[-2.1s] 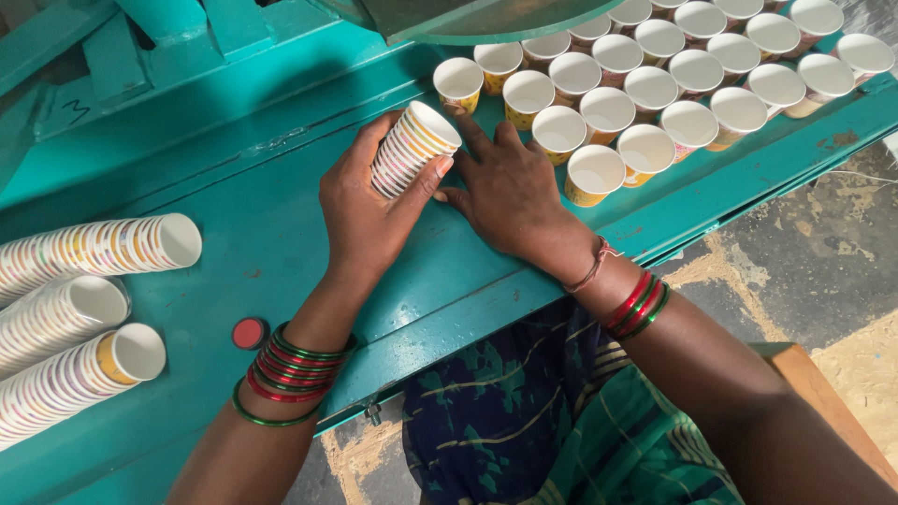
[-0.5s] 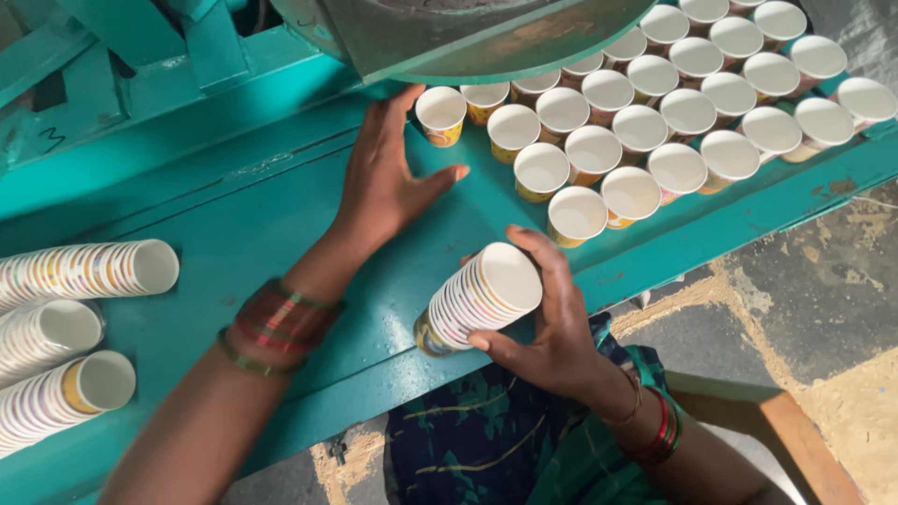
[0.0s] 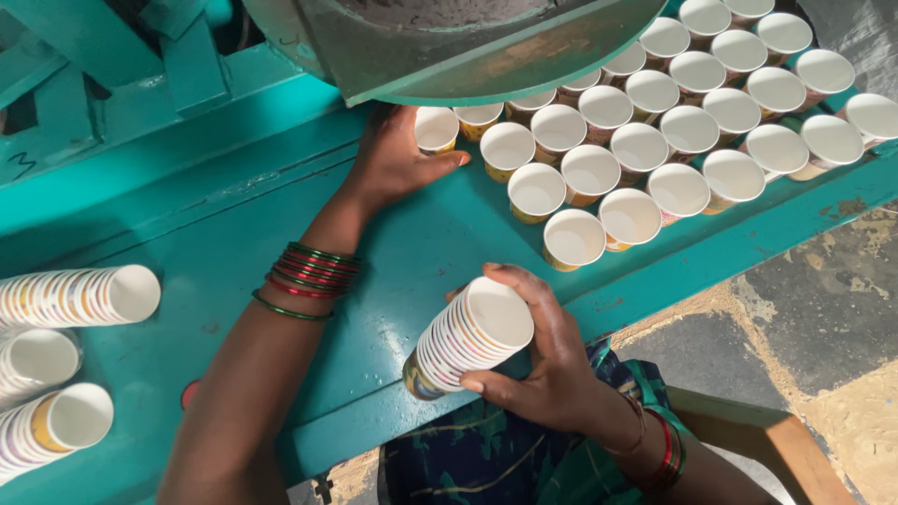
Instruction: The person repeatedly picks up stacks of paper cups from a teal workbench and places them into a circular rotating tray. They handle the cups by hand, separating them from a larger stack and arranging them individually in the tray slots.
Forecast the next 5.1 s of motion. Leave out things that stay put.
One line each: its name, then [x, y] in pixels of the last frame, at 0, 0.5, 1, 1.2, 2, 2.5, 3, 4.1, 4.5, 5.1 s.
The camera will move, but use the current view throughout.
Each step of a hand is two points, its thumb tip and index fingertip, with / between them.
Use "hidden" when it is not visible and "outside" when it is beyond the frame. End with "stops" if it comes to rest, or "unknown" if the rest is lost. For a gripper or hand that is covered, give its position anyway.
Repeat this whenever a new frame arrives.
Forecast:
short stack of nested paper cups: [467, 338] [468, 336] [469, 332] [469, 332] [470, 334] [466, 316] [452, 298] [422, 271] [391, 242] [345, 199]
yellow printed paper cup: hidden hidden hidden hidden hidden hidden hidden hidden [472, 256] [464, 207]
left hand: [464, 161]/[438, 83] [464, 156]/[439, 86] [468, 154]/[441, 85] [466, 152]/[441, 88] [467, 154]/[442, 85] [427, 177]/[373, 91] [476, 346]/[478, 230] [450, 313]/[465, 220] [432, 283]/[424, 198] [390, 224]/[359, 151]
right hand: [464, 382]/[491, 269] [465, 384]/[492, 269] [465, 377]/[491, 263] [465, 378]/[491, 264] [466, 379]/[491, 267] [461, 362]/[497, 255] [453, 338]/[492, 254] [474, 300]/[480, 280] [510, 283]/[513, 271] [461, 256]/[453, 215]

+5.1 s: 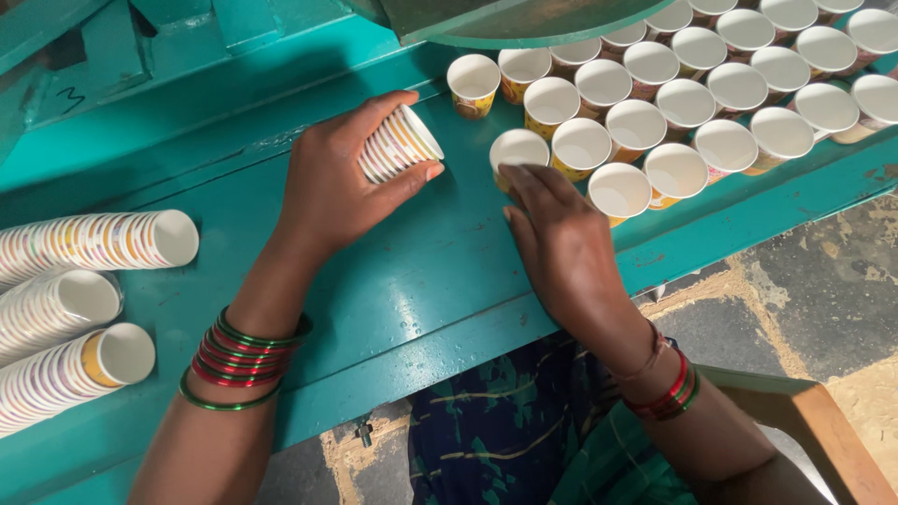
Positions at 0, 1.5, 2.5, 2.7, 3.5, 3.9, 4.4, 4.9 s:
short stack of nested paper cups: [397, 147] [397, 149] [401, 154] [407, 156] [458, 208] [441, 191] [423, 176] [422, 174]
yellow printed paper cup: [519, 157] [501, 128] stops
left hand: [440, 175]/[414, 97] [440, 176]/[413, 102] [441, 180]/[414, 106] [445, 185]/[425, 108] [490, 252]/[493, 178] [473, 230]/[470, 162] [458, 211]/[445, 145] [458, 212]/[445, 143]
right hand: [509, 211]/[504, 168] [493, 226]/[506, 164] [489, 229]/[492, 168] [489, 227]/[492, 170] [505, 246]/[499, 225] [537, 222]/[542, 202] [526, 221]/[531, 196] [495, 253]/[497, 233]

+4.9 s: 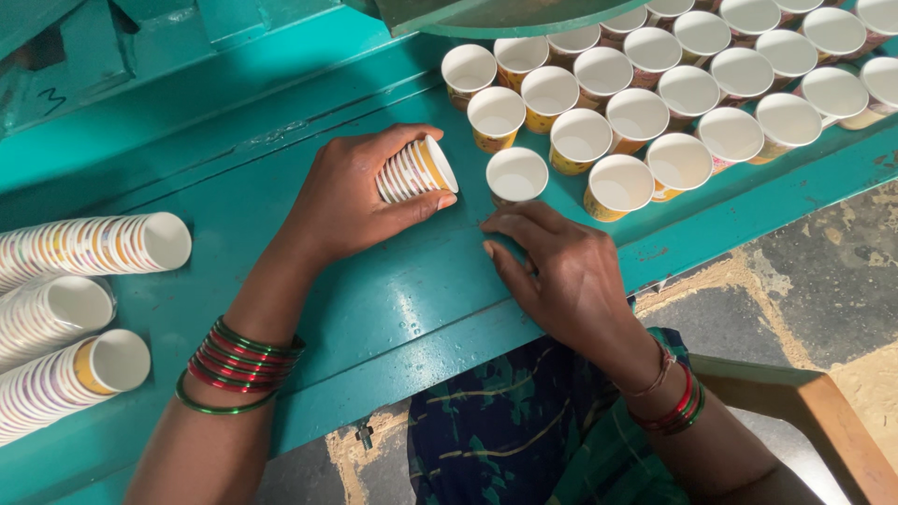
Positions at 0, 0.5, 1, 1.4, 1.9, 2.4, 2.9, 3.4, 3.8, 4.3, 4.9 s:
short stack of nested paper cups: [414, 171] [414, 170] [414, 171] [415, 170] [415, 171] [416, 171] [416, 172] [417, 172] [416, 172] [442, 200] [442, 207]
multicolored printed paper cup: [516, 178] [522, 166] [526, 164] stops
left hand: [451, 208]/[436, 138] [450, 207]/[437, 137] [450, 208]/[438, 139] [451, 208]/[439, 139] [453, 208]/[438, 141] [453, 209]/[438, 140] [454, 209]/[439, 140] [454, 210]/[439, 140] [454, 210]/[439, 141] [477, 243]/[476, 169] [484, 248]/[482, 176]
right hand: [490, 249]/[491, 228] [502, 238]/[503, 204] [509, 228]/[514, 186] [513, 225]/[516, 181] [509, 225]/[511, 183] [499, 235]/[507, 195] [500, 234]/[510, 192] [500, 233]/[510, 191] [500, 232]/[510, 193] [499, 245]/[501, 208] [558, 246]/[563, 233]

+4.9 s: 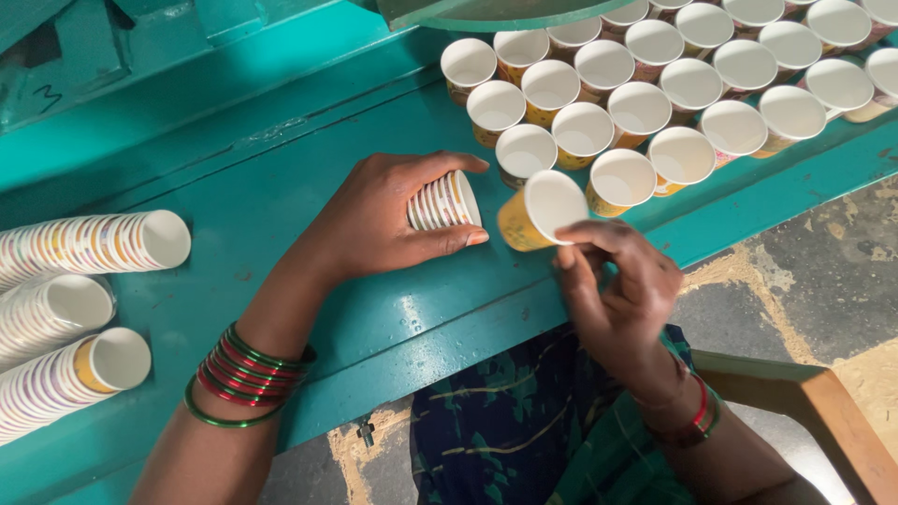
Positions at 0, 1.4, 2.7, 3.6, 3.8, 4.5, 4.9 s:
short stack of nested paper cups: [441, 205] [442, 201] [444, 202] [443, 204] [441, 200] [465, 241] [468, 246]
yellow printed paper cup: [542, 213] [567, 203] stops
left hand: [483, 247]/[481, 173] [482, 244]/[483, 172] [482, 244]/[483, 172] [480, 243]/[482, 171] [480, 242]/[481, 169] [499, 288]/[509, 213] [505, 297]/[514, 217]
right hand: [559, 244]/[564, 231] [562, 237]/[568, 214] [560, 245]/[562, 232] [508, 287]/[508, 247] [508, 286]/[512, 248] [513, 278]/[521, 246] [518, 288]/[519, 269]

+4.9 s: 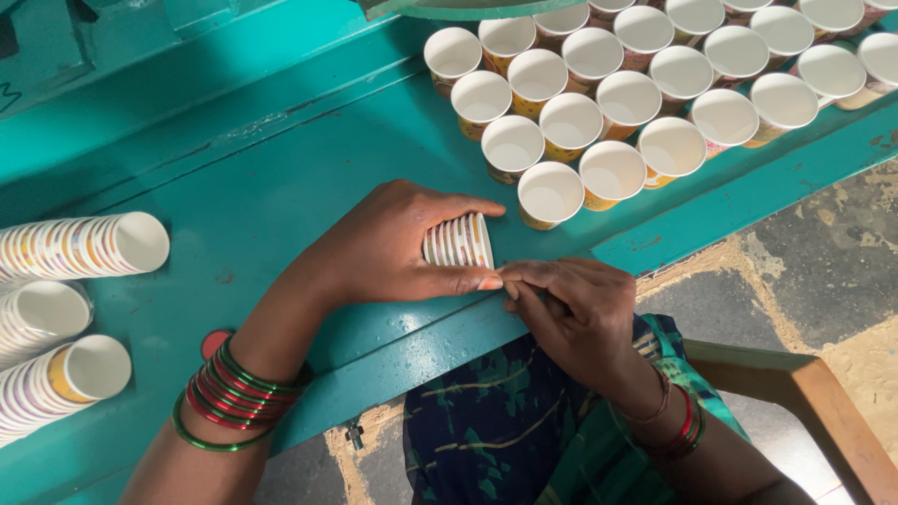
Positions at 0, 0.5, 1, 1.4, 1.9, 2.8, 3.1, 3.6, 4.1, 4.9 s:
short stack of nested paper cups: [455, 244] [456, 248] [422, 206] [414, 198] [415, 200] [409, 199] [428, 222] [431, 228] [405, 224] [430, 243]
yellow printed paper cup: hidden hidden [511, 243] [484, 239] [487, 229] [480, 228] [489, 220] stops
left hand: [492, 295]/[501, 215] [490, 300]/[499, 221] [466, 252]/[465, 177] [460, 241]/[455, 167] [460, 241]/[455, 169] [457, 248]/[457, 167] [473, 276]/[487, 184] [468, 282]/[485, 202] [451, 278]/[454, 219] [469, 308]/[484, 214]
right hand: [506, 285]/[506, 267] [494, 288]/[503, 271] [533, 274]/[543, 264] [502, 269]/[504, 256] [500, 259]/[502, 244] [495, 267]/[499, 247] [478, 284]/[488, 255] [487, 271]/[497, 255] [509, 265]/[519, 252] [506, 279]/[523, 268]

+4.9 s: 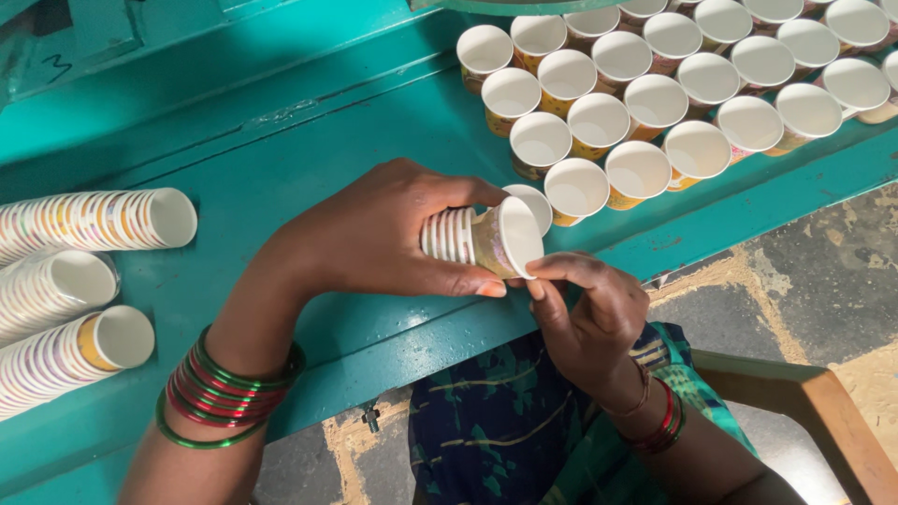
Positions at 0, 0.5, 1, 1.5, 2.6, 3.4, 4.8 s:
short stack of nested paper cups: [456, 236] [491, 259] [516, 284] [546, 286] [555, 292] [537, 303] [541, 302]
multicolored printed paper cup: hidden hidden hidden [487, 272] [400, 123] [407, 54] [423, 71]
left hand: [493, 301]/[510, 210] [529, 336]/[568, 192] [557, 332]/[553, 136] [515, 335]/[547, 234] [424, 157]/[417, 77] [428, 85]/[397, 18] [448, 107]/[409, 36]
right hand: [527, 276]/[544, 266] [519, 312]/[540, 270] [474, 350]/[539, 240] [503, 326]/[597, 252] [525, 330]/[611, 259] [505, 346]/[578, 267] [513, 345]/[584, 263]

